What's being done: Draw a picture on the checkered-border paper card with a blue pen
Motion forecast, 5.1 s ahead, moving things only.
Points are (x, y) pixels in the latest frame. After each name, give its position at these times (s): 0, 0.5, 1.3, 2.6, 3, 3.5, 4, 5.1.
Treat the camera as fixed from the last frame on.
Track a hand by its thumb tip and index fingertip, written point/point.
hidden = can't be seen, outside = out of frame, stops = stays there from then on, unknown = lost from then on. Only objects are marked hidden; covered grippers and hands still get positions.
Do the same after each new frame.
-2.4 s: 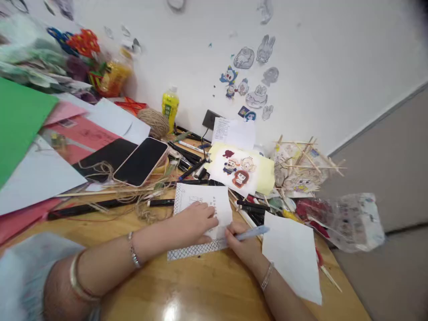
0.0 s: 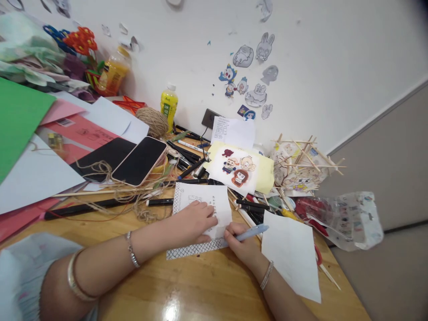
checkered-border paper card: (200, 219) (200, 219) (200, 219) (211, 195) (219, 192) (223, 193) (221, 203) (220, 223)
light blue pen: (247, 234) (247, 237) (258, 224) (245, 220) (255, 220) (259, 223) (264, 223) (266, 226)
left hand: (208, 239)/(211, 228) (208, 240)/(210, 229) (197, 200)/(201, 189) (190, 192)/(200, 173) (199, 192)/(203, 169) (197, 198)/(208, 172) (209, 198)/(207, 186) (201, 172)/(214, 189)
right hand: (224, 231)/(234, 242) (222, 235)/(232, 246) (238, 212)/(239, 224) (235, 206)/(239, 198) (244, 206)/(241, 197) (248, 203)/(245, 200) (252, 202)/(248, 202) (247, 206)/(245, 207)

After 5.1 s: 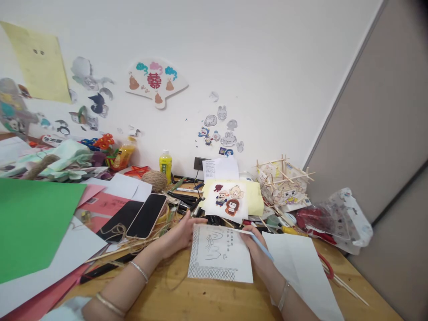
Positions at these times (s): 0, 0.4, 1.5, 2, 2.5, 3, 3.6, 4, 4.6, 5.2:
checkered-border paper card: (220, 253) (217, 246) (204, 256) (205, 254) (205, 252) (195, 256) stops
light blue pen: (261, 246) (251, 248) (234, 260) (256, 255) (250, 255) (247, 255) (244, 259) stops
left hand: (195, 212)/(210, 223) (197, 215)/(202, 211) (206, 263)/(215, 245) (209, 266)/(219, 255) (216, 273)/(219, 264) (215, 269)/(217, 255) (217, 270)/(221, 254) stops
right hand: (240, 231)/(241, 234) (236, 239)/(237, 230) (226, 250)/(227, 243) (236, 239)/(231, 242) (225, 253)/(229, 259) (225, 255)/(229, 262) (222, 260)/(233, 275) (223, 261)/(234, 274) stops

